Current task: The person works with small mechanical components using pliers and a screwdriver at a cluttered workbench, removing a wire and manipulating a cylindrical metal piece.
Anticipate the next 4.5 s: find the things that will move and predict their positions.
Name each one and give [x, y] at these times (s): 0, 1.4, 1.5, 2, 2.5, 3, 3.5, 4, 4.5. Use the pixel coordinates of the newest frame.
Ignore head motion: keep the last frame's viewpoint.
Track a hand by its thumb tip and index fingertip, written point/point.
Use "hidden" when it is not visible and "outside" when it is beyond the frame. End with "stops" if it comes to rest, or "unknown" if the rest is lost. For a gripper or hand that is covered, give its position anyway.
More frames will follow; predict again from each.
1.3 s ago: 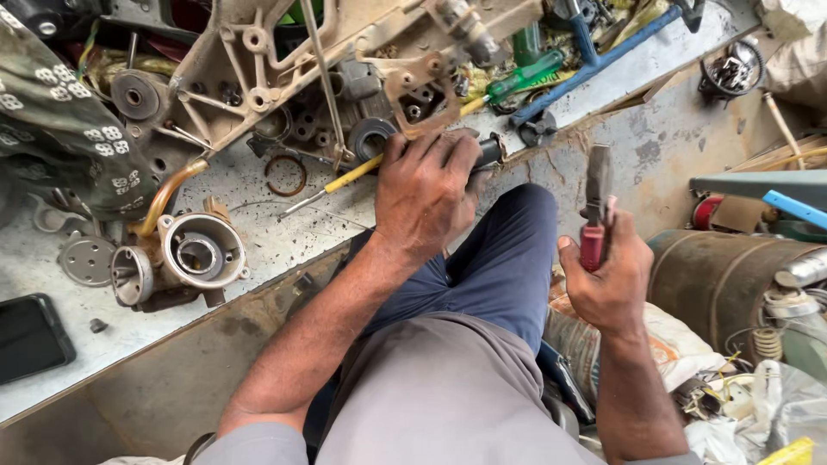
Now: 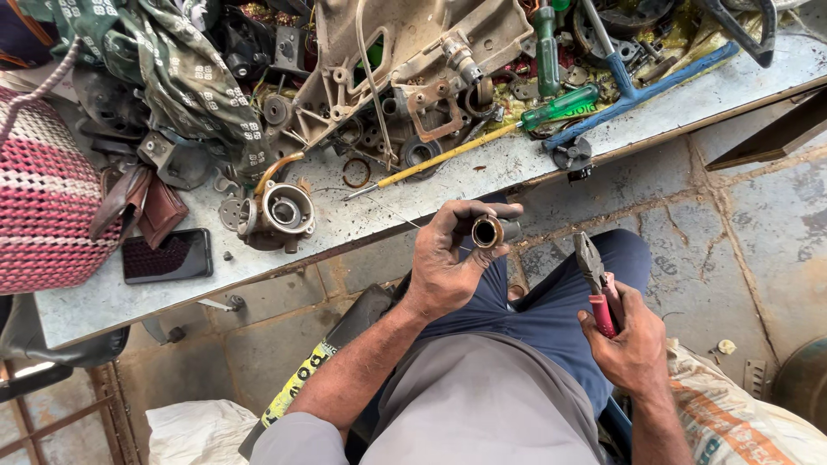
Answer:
red-handled pliers: [597, 282] [580, 280] [578, 276] [575, 263] [603, 277] [612, 273] [590, 257] [551, 237] [607, 120]
left hand: [503, 246]/[493, 216] [503, 270]/[495, 233] [504, 274]/[490, 237] [500, 257]/[501, 230] outside [414, 229]/[402, 211] [240, 272]/[201, 259] [330, 241]/[245, 208] [322, 222]/[248, 204]
right hand: [581, 314]/[609, 281] [571, 313]/[596, 280] [567, 311]/[594, 275] [565, 293]/[598, 261] [590, 307]/[628, 276] [599, 309]/[632, 279] [576, 292]/[603, 258] [553, 266]/[577, 228] [588, 165]/[638, 118]

